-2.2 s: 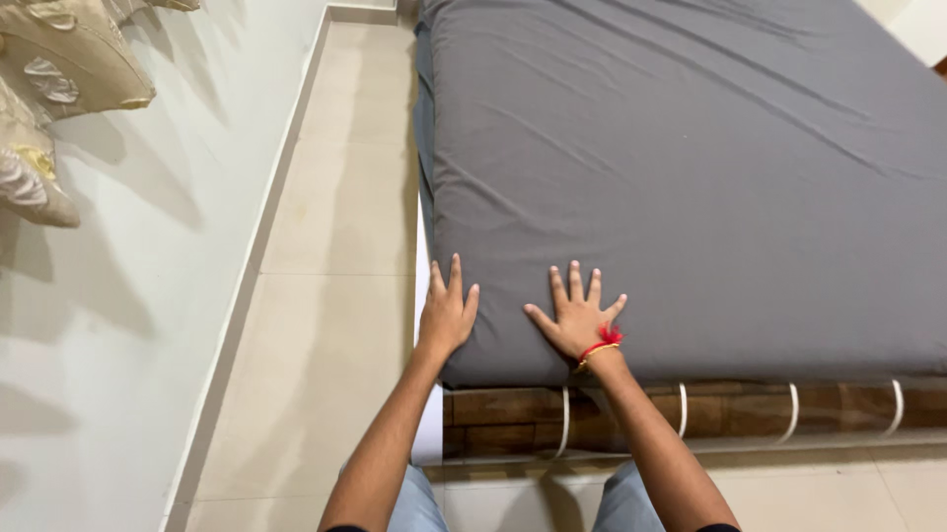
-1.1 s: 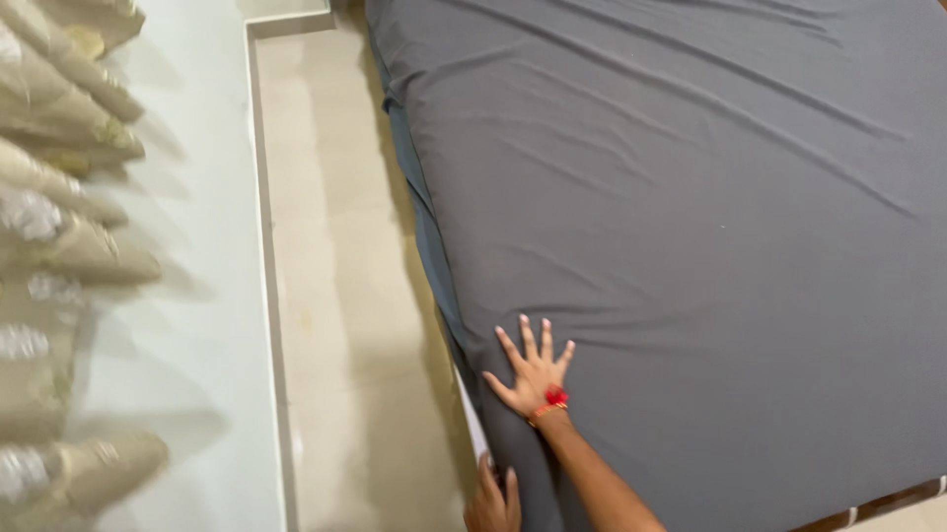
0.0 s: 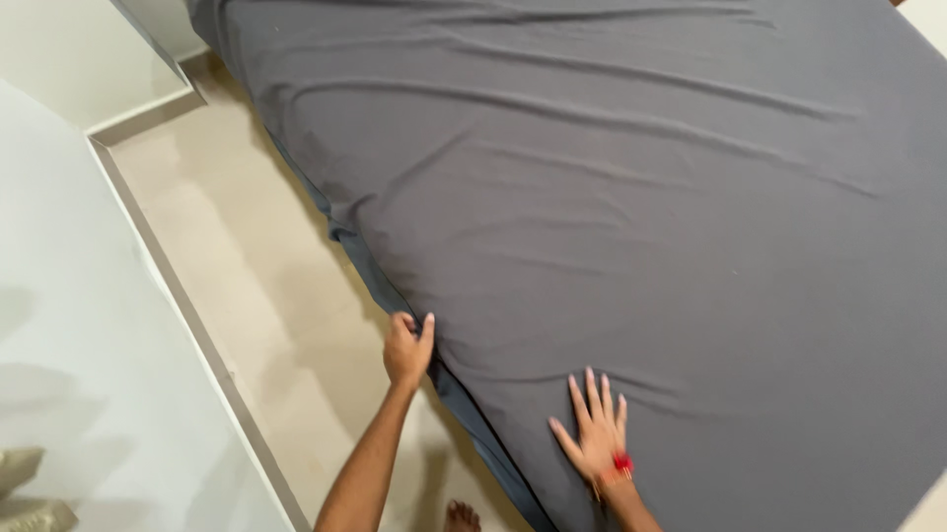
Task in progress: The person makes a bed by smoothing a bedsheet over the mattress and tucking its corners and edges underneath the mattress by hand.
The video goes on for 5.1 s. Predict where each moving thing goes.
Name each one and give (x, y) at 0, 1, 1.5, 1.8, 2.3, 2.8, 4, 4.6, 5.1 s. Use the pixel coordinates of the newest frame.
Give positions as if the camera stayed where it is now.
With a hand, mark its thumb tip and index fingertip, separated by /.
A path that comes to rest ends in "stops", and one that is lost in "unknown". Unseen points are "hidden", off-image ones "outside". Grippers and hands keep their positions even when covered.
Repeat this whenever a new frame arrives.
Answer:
grey bedsheet: (636, 222) (568, 107) (556, 62) (565, 66) (558, 78) (557, 71) (534, 49) (510, 17) (519, 21)
left hand: (430, 321)/(412, 327) (325, 115)/(318, 128) (318, 42)/(294, 22) (314, 26)/(310, 4) (314, 25)/(313, 4) outside outside outside outside
right hand: (553, 422)/(574, 377) (409, 223)/(454, 163) (414, 224)/(459, 171) (421, 237)/(464, 191) (432, 220)/(476, 177) (428, 209)/(481, 146) (373, 100)/(386, 78) (280, 12)/(283, 3) outside

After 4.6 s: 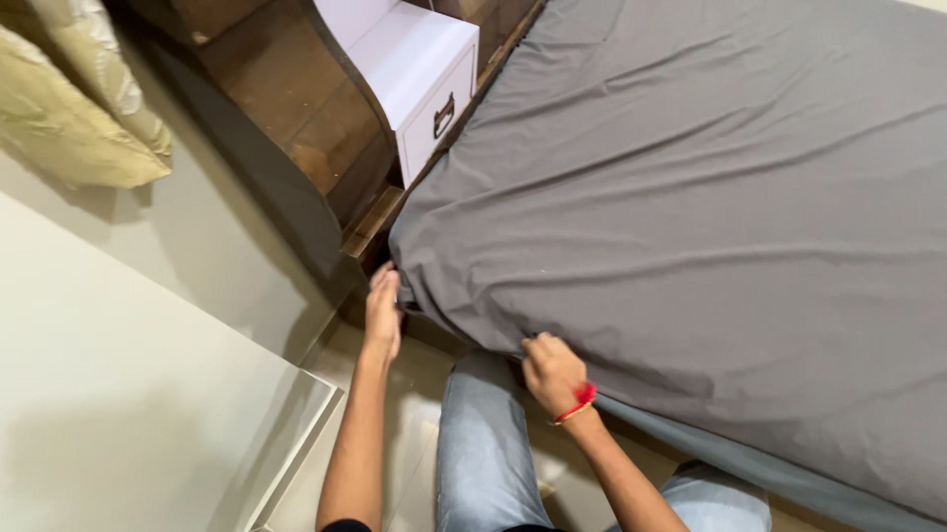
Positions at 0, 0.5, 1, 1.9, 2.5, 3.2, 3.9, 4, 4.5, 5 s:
grey bedsheet: (695, 222) (694, 220) (695, 218) (695, 225) (696, 221) (688, 214) (685, 219) (680, 220) (687, 218) (718, 229)
left hand: (394, 277)/(392, 270) (405, 296)/(408, 289) (411, 304)/(396, 291) (434, 295)/(402, 262) (429, 302)/(400, 275) (430, 302)/(394, 273) (424, 310)/(401, 268) (418, 309)/(398, 269) (403, 278)/(398, 263) (423, 230)/(425, 228)
right hand: (530, 356)/(527, 345) (538, 351)/(526, 330) (487, 378)/(485, 345) (454, 356)/(483, 320) (453, 360)/(479, 343) (418, 363)/(440, 312) (405, 376)/(425, 316) (401, 370)/(424, 312) (429, 358)/(440, 320) (556, 326)/(566, 306)

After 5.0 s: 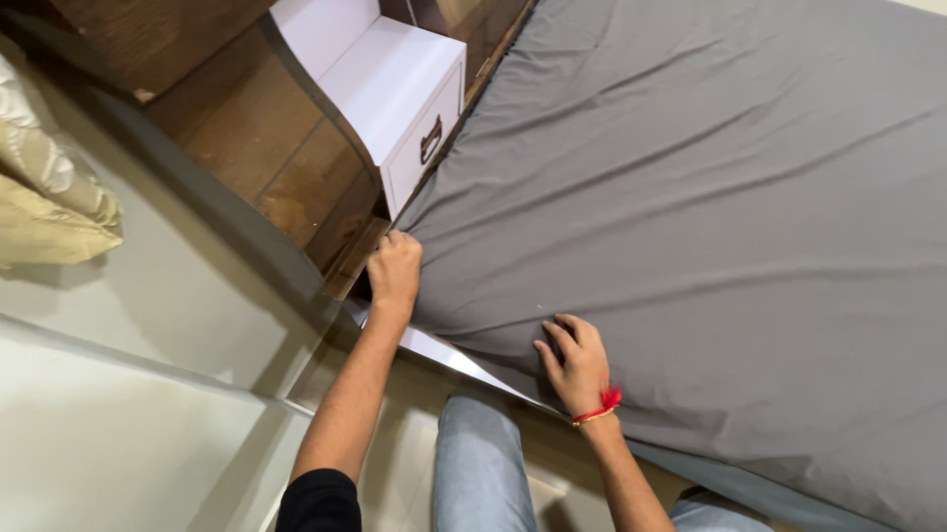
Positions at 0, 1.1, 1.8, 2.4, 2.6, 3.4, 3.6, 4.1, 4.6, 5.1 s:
grey bedsheet: (695, 236) (702, 250) (698, 238) (696, 248) (695, 248) (706, 241) (699, 237) (683, 218) (685, 219) (659, 201)
left hand: (398, 245)/(400, 243) (466, 338)/(507, 308) (471, 347)/(504, 313) (453, 319)/(490, 306) (422, 309)/(457, 289) (438, 232)/(414, 210) (433, 226)/(406, 205) (463, 207)/(421, 187) (452, 211)/(434, 189) (450, 210)/(422, 190)
right hand: (539, 341)/(549, 321) (522, 422)/(539, 385) (501, 410)/(526, 371) (480, 403)/(503, 358) (467, 409)/(494, 357) (553, 366)/(566, 328) (553, 362)/(566, 324) (547, 361)/(563, 316) (549, 349)/(561, 305) (512, 186)/(503, 169)

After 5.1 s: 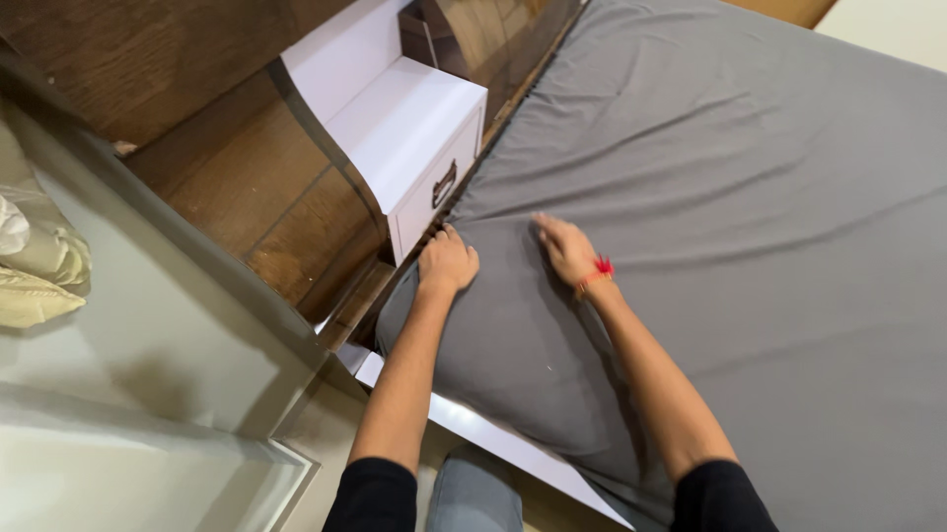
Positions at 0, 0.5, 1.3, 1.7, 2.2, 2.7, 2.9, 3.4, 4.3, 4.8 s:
grey bedsheet: (703, 266) (668, 230) (655, 220) (658, 231) (674, 240) (722, 276) (770, 305) (830, 341) (849, 356) (845, 361)
left hand: (469, 248)/(442, 223) (468, 237)/(446, 219) (472, 241)/(445, 219) (470, 243)/(445, 222) (435, 288)/(408, 269) (445, 268)/(416, 251) (451, 285)/(422, 252) (599, 454)/(634, 409) (600, 453)/(636, 436) (632, 493)/(654, 462)
right hand: (541, 232)/(532, 213) (490, 180)/(494, 179) (486, 210)/(463, 195) (469, 215)/(461, 199) (467, 258)/(441, 231) (513, 328)/(501, 289) (606, 438)/(609, 411) (657, 519)/(667, 496) outside/(631, 488) outside

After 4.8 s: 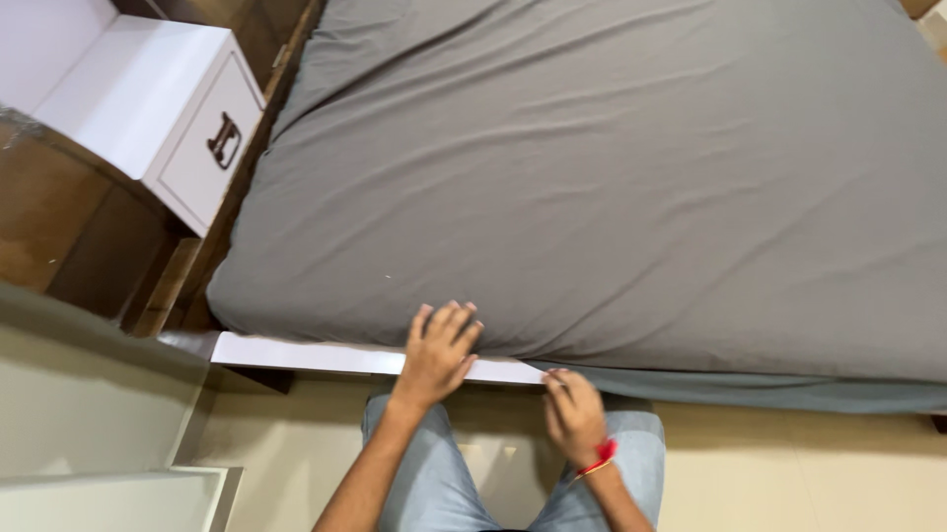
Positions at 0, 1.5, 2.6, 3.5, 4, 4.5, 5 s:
grey bedsheet: (584, 192) (582, 194) (586, 211) (600, 213) (596, 211) (588, 185) (597, 179)
left hand: (470, 355)/(475, 323) (584, 358)/(598, 318) (642, 367)/(664, 318) (694, 384)/(717, 328) (702, 390)/(733, 340) (638, 355)/(646, 301) (628, 347)/(621, 295)
right hand: (545, 398)/(547, 376) (618, 389)/(628, 366) (653, 391)/(683, 371) (725, 414)/(750, 398) (719, 417)/(750, 403) (773, 370)/(776, 364) (678, 363)/(703, 329)

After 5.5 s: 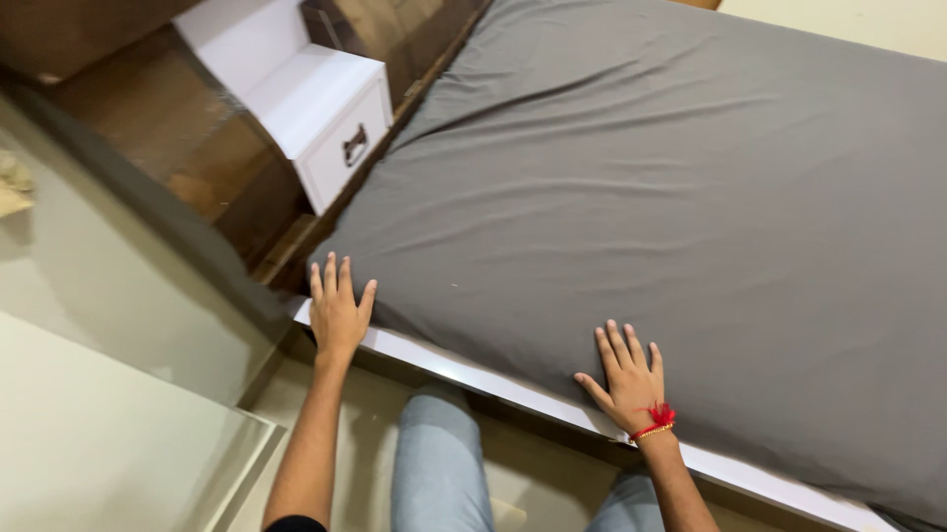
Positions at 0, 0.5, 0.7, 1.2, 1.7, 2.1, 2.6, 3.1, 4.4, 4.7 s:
grey bedsheet: (658, 229) (635, 227) (635, 232) (645, 243) (681, 274) (681, 274) (706, 284) (697, 270) (739, 280) (754, 278)
left hand: (378, 288)/(351, 263) (338, 291)/(322, 271) (339, 297)/(329, 281) (337, 292)/(328, 282) (585, 330)/(574, 300) (585, 340)/(582, 316) (585, 346)/(579, 323) (738, 421)/(721, 373) (799, 488)/(826, 429) (837, 498)/(843, 437)
right hand: (582, 372)/(608, 326) (567, 353)/(590, 307) (565, 348)/(587, 304) (555, 345)/(581, 302) (585, 356)/(587, 331) (834, 479)/(860, 457) (908, 495)/(933, 481) (933, 492)/outside outside outside

